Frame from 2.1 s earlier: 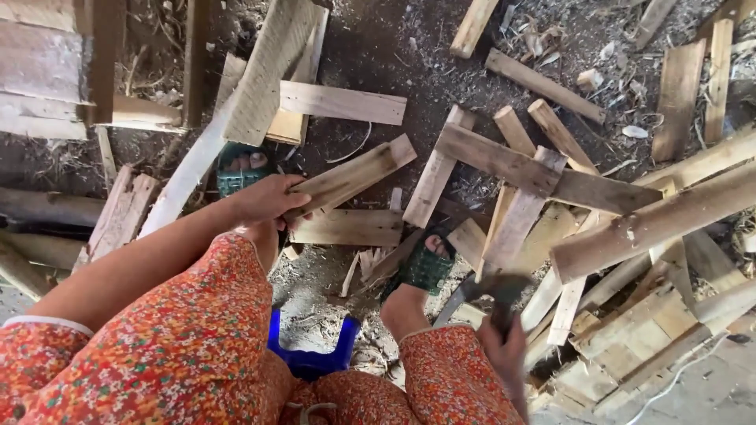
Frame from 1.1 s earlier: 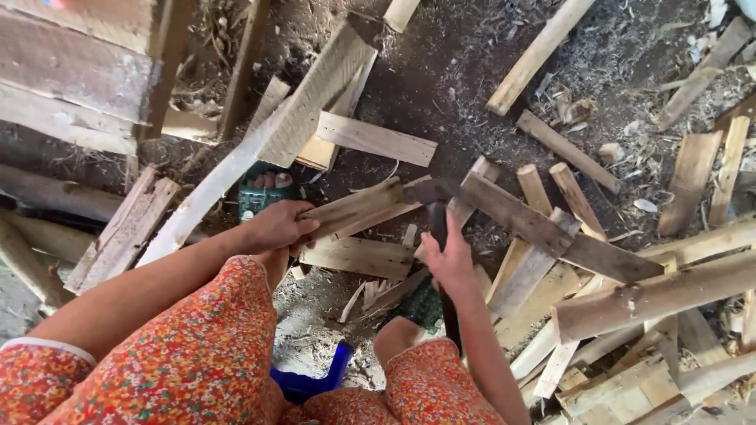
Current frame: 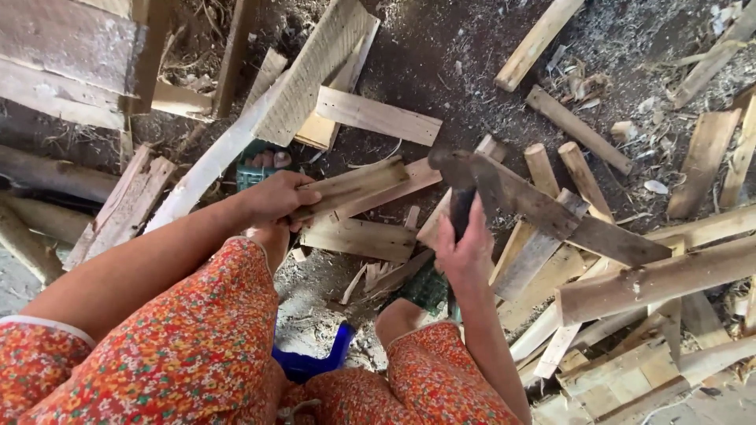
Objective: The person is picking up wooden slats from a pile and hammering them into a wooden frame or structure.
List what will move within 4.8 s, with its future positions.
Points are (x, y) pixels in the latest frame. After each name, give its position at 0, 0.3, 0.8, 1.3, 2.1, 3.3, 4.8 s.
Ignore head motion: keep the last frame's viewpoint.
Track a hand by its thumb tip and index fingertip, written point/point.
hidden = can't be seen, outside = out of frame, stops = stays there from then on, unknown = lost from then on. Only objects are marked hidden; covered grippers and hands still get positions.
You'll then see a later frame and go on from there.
claw hammer with black handle: (459, 213) (449, 216) (455, 213) (460, 188) (450, 236) (484, 240) (514, 266)
short weathered wooden slat with nails: (348, 189) (350, 188) (351, 162) (357, 163) (357, 201) (376, 213) (395, 227)
left hand: (315, 196)/(322, 202) (317, 197)/(323, 202) (314, 183)/(320, 186) (325, 192)/(329, 197) (318, 216)/(323, 218) (339, 225)/(345, 226) (364, 234)/(364, 241)
right hand: (442, 216)/(468, 192) (425, 217)/(458, 187) (436, 210)/(468, 179) (443, 184)/(476, 155) (439, 236)/(464, 207) (467, 239)/(500, 207) (496, 257)/(535, 238)

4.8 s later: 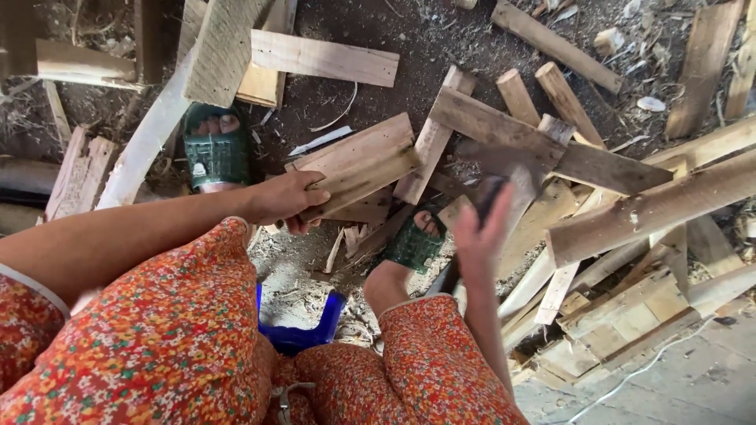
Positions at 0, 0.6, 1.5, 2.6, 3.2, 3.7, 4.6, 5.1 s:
claw hammer with black handle: (487, 207) (452, 213) (441, 210) (448, 199) (425, 213) (435, 225) (426, 223) (502, 147)
short weathered wooden slat with nails: (360, 183) (355, 185) (352, 184) (341, 149) (330, 146) (330, 124) (331, 140) (332, 146)
left hand: (327, 194)/(330, 202) (321, 199)/(323, 206) (316, 197)/(322, 203) (290, 161)/(323, 138) (293, 161)/(300, 116) (354, 174)/(380, 137) (352, 165)/(377, 147) (359, 171)/(375, 152)
right hand: (465, 199)/(507, 174) (441, 208)/(460, 177) (429, 212)/(460, 182) (434, 184)/(438, 170) (412, 202)/(416, 182) (424, 224)/(431, 184) (401, 237)/(411, 238) (529, 142)/(535, 150)

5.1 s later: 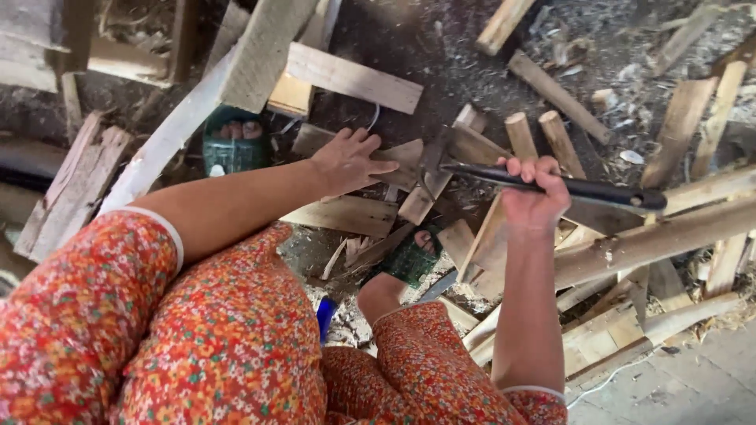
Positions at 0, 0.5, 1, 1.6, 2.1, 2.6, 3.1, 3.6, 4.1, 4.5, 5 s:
claw hammer with black handle: (514, 178) (493, 203) (477, 218) (450, 262) (462, 246) (442, 213) (445, 220) (454, 216) (439, 223) (446, 227) (462, 230)
short weathered wooden slat with nails: (357, 157) (346, 150) (318, 168) (307, 155) (356, 164) (362, 160) (360, 155) (366, 144) (372, 129) stops
left hand: (374, 181)/(391, 165) (398, 185)/(389, 187) (307, 141)/(307, 152) outside (369, 184)/(375, 160) (364, 179)/(373, 158) (350, 158)/(380, 156) (354, 160)/(386, 155) (368, 155)/(382, 142) (364, 154)/(385, 148) (369, 146)/(382, 142)
right hand: (539, 178)/(543, 185) (512, 204)/(521, 213) (487, 216)/(499, 226) (429, 246)/(428, 221) (446, 240)/(464, 191) (429, 217)/(436, 164) (435, 230)/(433, 185) (425, 226)/(443, 201) (420, 230)/(421, 227) (432, 246)/(429, 244) (437, 231)/(442, 238)

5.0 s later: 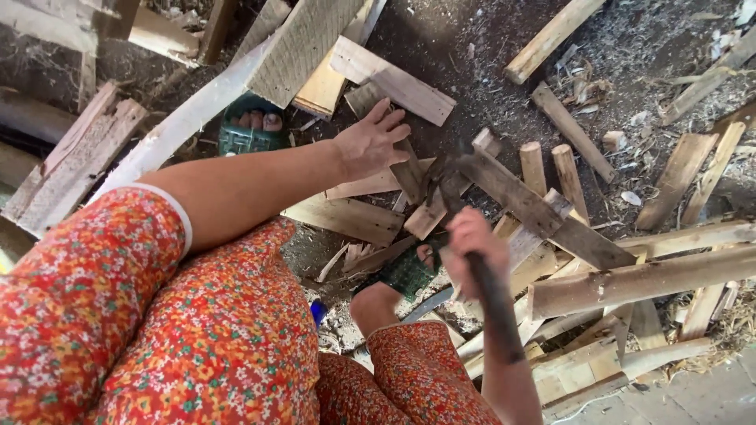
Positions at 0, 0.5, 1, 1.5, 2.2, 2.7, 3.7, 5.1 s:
claw hammer with black handle: (475, 250) (540, 175) (485, 251) (540, 184) (477, 253) (453, 265) (499, 311) (463, 280)
short weathered wooden slat with nails: (390, 144) (401, 152) (392, 147) (402, 159) (387, 158) (401, 159) (395, 157) (396, 169)
left hand: (387, 156)/(400, 154) (400, 164)/(403, 159) (388, 158)/(399, 161) (407, 180)/(412, 166) (386, 187)/(401, 166) (405, 197)/(430, 181) (440, 173)/(450, 147) outside
right hand: (450, 248)/(454, 256) (557, 163)/(567, 175) (474, 235)/(484, 250) (562, 162)/(569, 177) (473, 284)/(475, 261) (443, 245)/(447, 237) (489, 338)/(481, 301) (448, 303)/(453, 281)

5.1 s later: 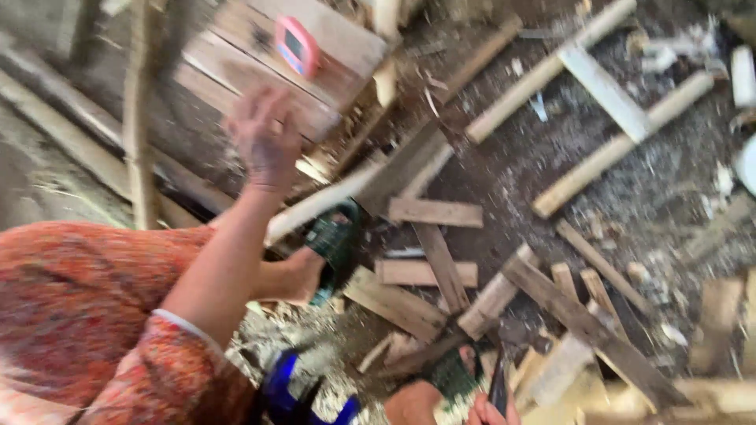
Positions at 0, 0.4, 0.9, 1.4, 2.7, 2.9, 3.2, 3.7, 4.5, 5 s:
claw hammer with black handle: (499, 384) (506, 391) (519, 406) (525, 397) (513, 354) (522, 348) (506, 333) (529, 344) (494, 355) (500, 359)
short weathered wooden slat with nails: (441, 266) (441, 266) (412, 305) (463, 289) (444, 282) stops
left hand: (289, 114)/(290, 97) (422, 252)/(409, 277) (432, 283)/(430, 280) (461, 290)/(468, 280) (458, 304)/(466, 276) (460, 303)/(472, 273) stops
right hand: (484, 406)/(488, 385) (488, 403)/(492, 384) (496, 417)/(496, 411) (506, 411)/(508, 388) (504, 351)/(524, 334) (501, 340)/(537, 324) (487, 327)/(522, 310) (509, 337)/(548, 325) (471, 350)/(498, 343) (482, 353)/(514, 342)

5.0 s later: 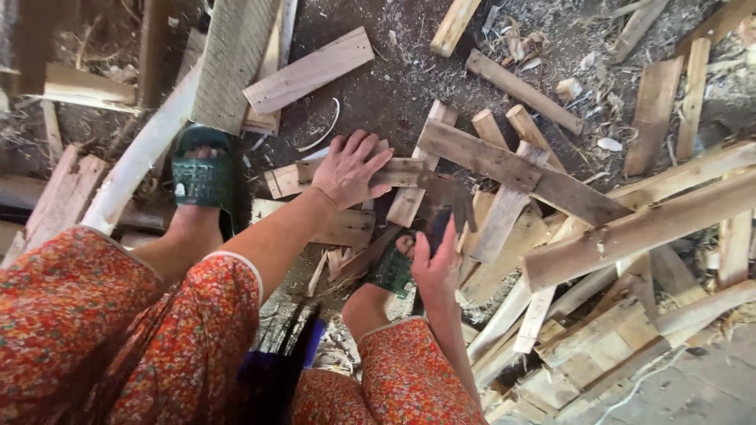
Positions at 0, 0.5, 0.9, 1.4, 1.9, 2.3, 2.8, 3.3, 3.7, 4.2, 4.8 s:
claw hammer with black handle: (437, 234) (433, 208) (478, 259) (448, 242) (419, 229) (412, 236) (405, 243) (458, 194) (489, 138) (414, 251) (499, 144)
left hand: (385, 189)/(389, 153) (386, 189)/(388, 152) (380, 179)/(384, 152) (382, 193)/(385, 156) (382, 192)/(387, 151) (382, 191)/(389, 151) (384, 193)/(383, 157) (384, 191)/(379, 155) (385, 189)/(382, 149) (375, 176)/(373, 145) (372, 172)/(377, 147)
right hand: (418, 234)/(448, 212) (408, 209)/(432, 197) (489, 245)/(476, 278) (441, 224)/(439, 203) (404, 200)/(423, 179) (394, 214)/(420, 180) (409, 269)/(395, 249) (424, 181)/(439, 199) (489, 113)/(504, 129) (398, 238)/(406, 255) (478, 129)/(494, 120)

